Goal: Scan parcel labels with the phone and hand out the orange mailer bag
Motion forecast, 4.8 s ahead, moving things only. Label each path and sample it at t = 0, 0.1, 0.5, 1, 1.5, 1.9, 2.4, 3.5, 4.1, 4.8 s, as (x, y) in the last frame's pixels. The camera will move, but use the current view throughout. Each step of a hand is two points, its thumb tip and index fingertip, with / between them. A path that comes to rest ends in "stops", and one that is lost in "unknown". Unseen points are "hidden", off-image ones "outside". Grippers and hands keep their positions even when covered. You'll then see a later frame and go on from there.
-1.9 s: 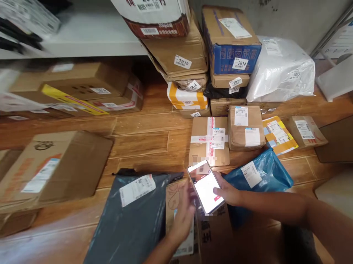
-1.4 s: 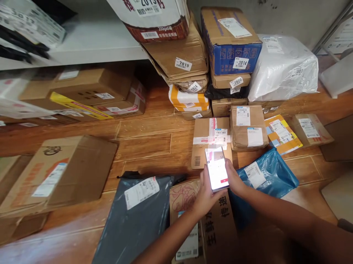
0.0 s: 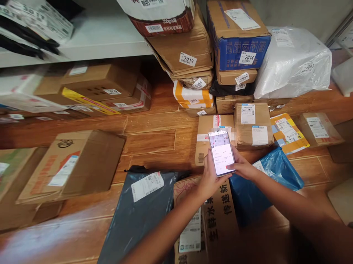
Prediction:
smartphone: (222, 153) (221, 154) (214, 164) (226, 187) (294, 233) (286, 212) (289, 209) (285, 208) outside outside
left hand: (230, 173)/(209, 149) (230, 175)/(206, 151) (222, 184)/(199, 161) (216, 217)/(202, 186) (222, 236)/(230, 212) (228, 240)/(240, 224) (223, 238)/(235, 226) (222, 232)/(232, 221) outside outside
right hand: (224, 169)/(221, 144) (225, 173)/(220, 144) (218, 182)/(213, 154) (239, 207)/(218, 173) (321, 256)/(280, 214) (307, 233)/(275, 196) (307, 230)/(278, 194) (310, 239)/(277, 192) outside/(225, 263) outside

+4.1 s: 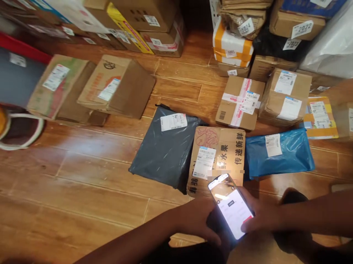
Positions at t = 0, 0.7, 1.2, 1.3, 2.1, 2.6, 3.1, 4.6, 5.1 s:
smartphone: (231, 206) (191, 207) (190, 209) (190, 209) (195, 201) (180, 185) (155, 162) (136, 139) (132, 140)
left hand: (222, 255)/(224, 223) (186, 243)/(192, 203) (185, 250)/(192, 202) (186, 249)/(192, 203) (191, 237)/(197, 198) (179, 214)/(180, 179) unknown
right hand: (242, 238)/(226, 190) (178, 242)/(197, 188) (174, 249)/(198, 189) (174, 248)/(198, 189) (185, 230)/(205, 182) (175, 197)/(184, 171) (160, 169)/(158, 158) (179, 177)/(176, 172) (180, 178)/(176, 172)

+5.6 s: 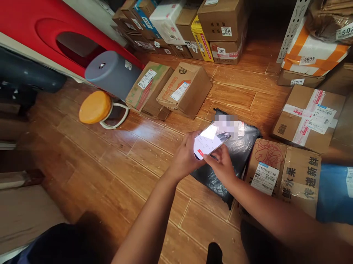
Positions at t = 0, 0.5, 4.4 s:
smartphone: (212, 139) (206, 138) outside
left hand: (205, 155)/(202, 132) (202, 154)/(193, 135) (304, 169)/(282, 157)
right hand: (203, 157)/(214, 145) (187, 149)/(206, 138) outside

